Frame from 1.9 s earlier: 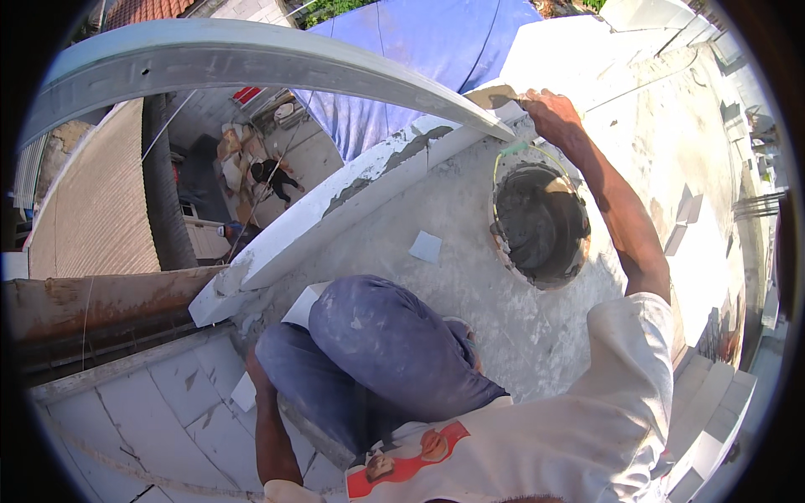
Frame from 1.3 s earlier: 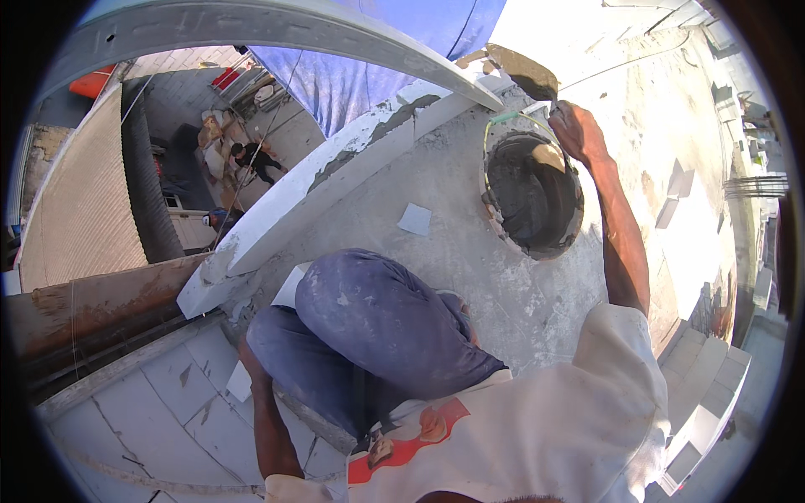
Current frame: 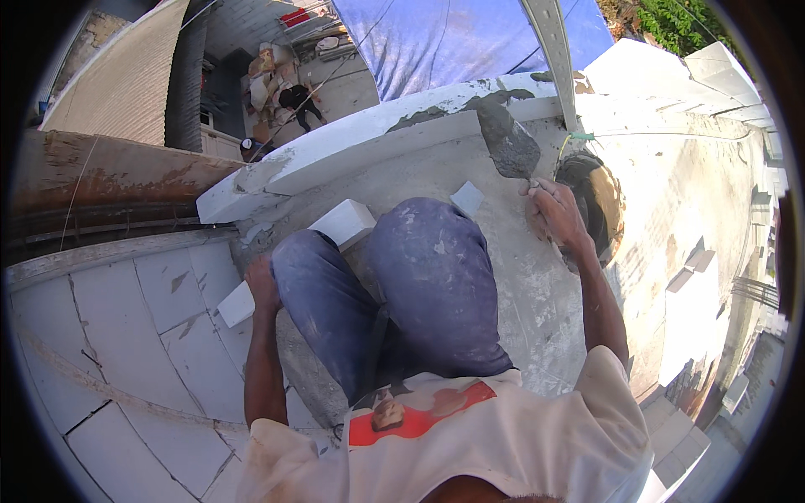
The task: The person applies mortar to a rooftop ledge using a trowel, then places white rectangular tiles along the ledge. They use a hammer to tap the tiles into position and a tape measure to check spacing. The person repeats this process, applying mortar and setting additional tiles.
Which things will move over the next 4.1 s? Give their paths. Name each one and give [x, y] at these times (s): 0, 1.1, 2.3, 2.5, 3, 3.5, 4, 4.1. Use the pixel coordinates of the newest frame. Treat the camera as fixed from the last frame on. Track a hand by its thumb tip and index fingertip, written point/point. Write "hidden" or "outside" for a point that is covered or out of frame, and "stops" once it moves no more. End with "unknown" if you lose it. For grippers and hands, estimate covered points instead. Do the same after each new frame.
steel trowel with wooden handle: [513, 151] [577, 195] [549, 182] [462, 128] [413, 115] [579, 208] [577, 236] [582, 244]
right hand: [535, 191]/[532, 194] [582, 223]/[590, 228] [550, 222]/[549, 232] [483, 180]/[489, 169] [446, 157]/[442, 134] [575, 237]/[586, 239] [585, 254]/[591, 257] [596, 262]/[601, 271]

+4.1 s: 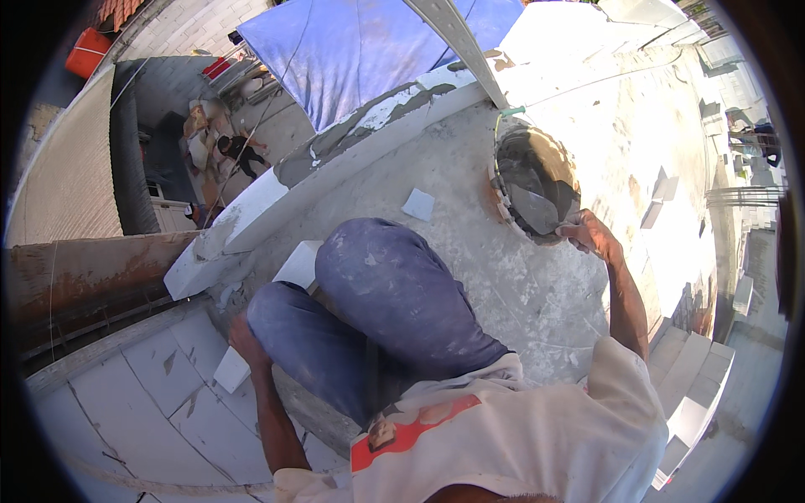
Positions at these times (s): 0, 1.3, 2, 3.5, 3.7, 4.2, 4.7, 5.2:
steel trowel with wooden handle: [541, 215] [560, 119] [533, 215] [529, 66] [561, 52] [608, 101] [560, 223] [560, 223]
left hand: [264, 323]/[246, 313] [249, 326]/[242, 321] [250, 323]/[242, 320] [255, 325]/[245, 319] [255, 327]/[243, 320] [249, 319]/[241, 315] [259, 315]/[250, 298] [362, 417]/[343, 371]
right hand: [559, 228]/[567, 235] [575, 147]/[579, 146] [552, 228]/[562, 231] [557, 77]/[561, 87] [581, 73]/[580, 84] [628, 122]/[625, 135] [517, 253]/[513, 228] [507, 444]/[504, 409]

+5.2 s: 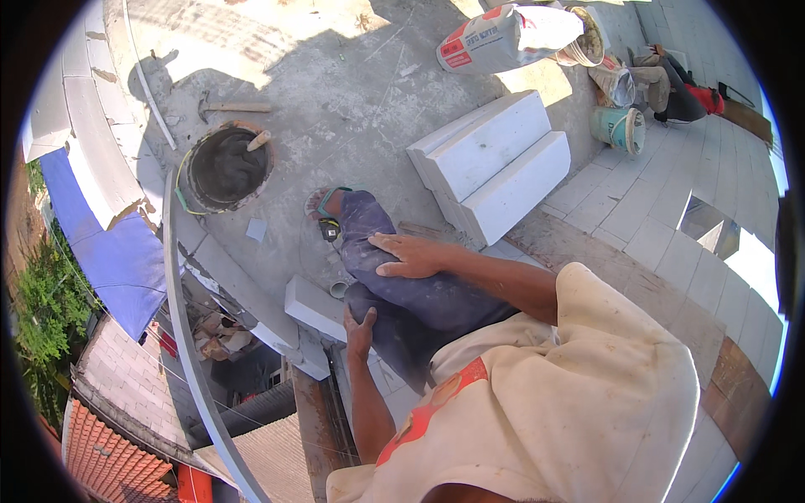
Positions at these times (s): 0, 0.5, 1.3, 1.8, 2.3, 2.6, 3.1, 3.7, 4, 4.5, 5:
large white rectangular block: [518, 186] [518, 186] [550, 156] [556, 137] [510, 173] [460, 268] [355, 380] [220, 384] [174, 343] [131, 291] [126, 282]
left hand: [368, 309]/[350, 303] [400, 275]/[385, 271] [490, 213]/[462, 192] [495, 203]/[466, 186] [435, 189]/[410, 196] [386, 213]/[403, 210] [345, 330]/[347, 318] [275, 353]/[261, 372] [236, 340]/[224, 356] [195, 295]/[177, 311] [189, 289]/[171, 301]
right hand: [382, 267]/[374, 239] [507, 230]/[515, 240] [513, 211]/[514, 222] [511, 166]/[537, 183] [524, 171]/[513, 170] [492, 226]/[464, 223] [408, 298]/[404, 296] [408, 295]/[383, 272] [394, 283]/[374, 265] [383, 284]/[371, 264] [371, 294]/[361, 272]

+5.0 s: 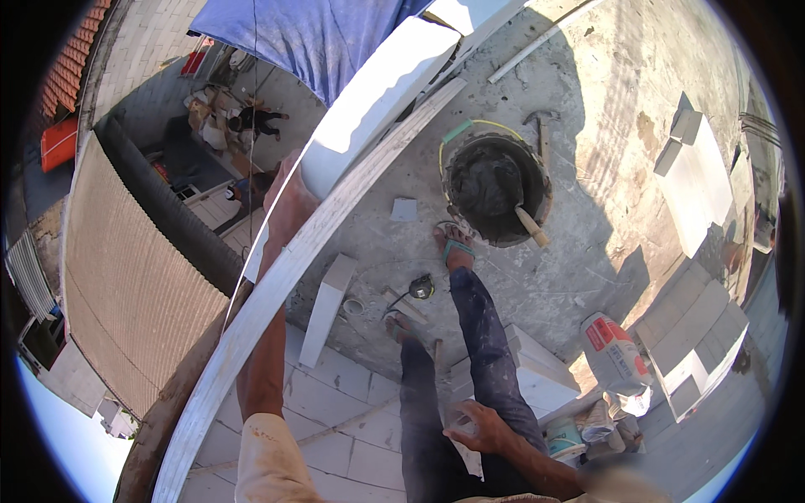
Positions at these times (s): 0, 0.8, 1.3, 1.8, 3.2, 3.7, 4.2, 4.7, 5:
large white rectangular block: [375, 103] [382, 105] [368, 113] [318, 145] [372, 115] [369, 113] [338, 149] [324, 163] [324, 163]
claw hammer with wooden handle: [543, 136] [543, 136] [543, 136] [552, 151] [435, 140] [434, 148] [461, 324] [458, 366] [443, 448]
left hand: [337, 181]/[305, 149] [344, 184]/[299, 147] [336, 186]/[287, 145] [304, 243]/[261, 207] [310, 188]/[293, 163] [315, 186]/[297, 162] [330, 174]/[310, 153] [364, 246]/[326, 220] [412, 325]/[368, 303]
right hand: [447, 433]/[451, 406] [448, 427]/[451, 401] [556, 196]/[562, 192] [561, 173]/[563, 171] [436, 132]/[433, 131] [443, 142]/[440, 138] [496, 317]/[503, 305] [495, 374]/[510, 321] [469, 483]/[498, 412]

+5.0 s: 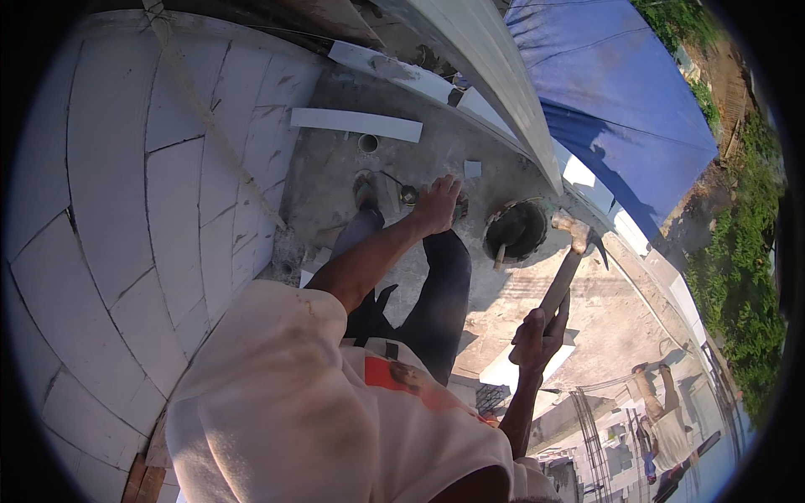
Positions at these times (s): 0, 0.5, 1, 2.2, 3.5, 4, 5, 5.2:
large white rectangular block: [516, 136] [533, 140] [526, 136] [528, 140] [514, 130] [552, 164] stops
claw hammer with wooden handle: [560, 283] [550, 68] [429, 38] [517, 102] [548, 65] [569, 283] [578, 223] [581, 224]
left hand: [451, 214]/[460, 181] [501, 151]/[505, 127] [516, 132]/[523, 116] [514, 137]/[523, 119] [498, 137]/[515, 116] [511, 150]/[532, 127] stops
right hand: [542, 306]/[565, 289] [565, 88]/[568, 80] [464, 53]/[451, 46] [528, 112]/[523, 101] [572, 115]/[582, 97] [552, 283]/[545, 289] [570, 230]/[571, 237] [570, 229]/[570, 237]

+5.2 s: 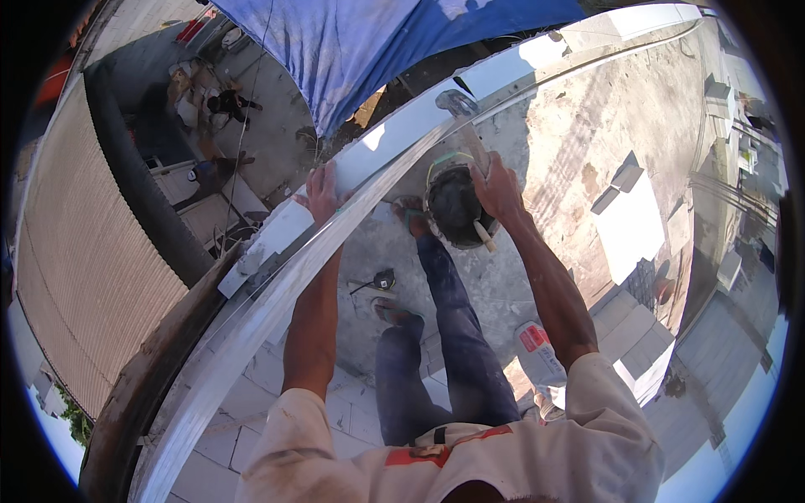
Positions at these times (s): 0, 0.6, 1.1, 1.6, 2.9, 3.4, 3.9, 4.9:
steel trowel with wooden handle: [482, 233] [482, 233] [482, 233] [482, 233] [471, 201] [464, 228] [476, 216] [507, 76]
large white rectangular block: [390, 138] [385, 147] [396, 134] [336, 178] stops
claw hammer with wooden handle: [473, 141] [481, 149] [521, 247] [480, 282] stops
left hand: [351, 192]/[331, 159] [359, 193]/[338, 162] [353, 187]/[333, 159] [370, 233]/[371, 215] [306, 274]/[291, 262] stops
right hand: [471, 165]/[486, 161] [477, 166]/[490, 166] [508, 255]/[508, 261] [503, 254]/[516, 248] [477, 199]/[478, 199] [485, 240]/[488, 235] [475, 234]/[477, 240] [536, 87]/[537, 84]

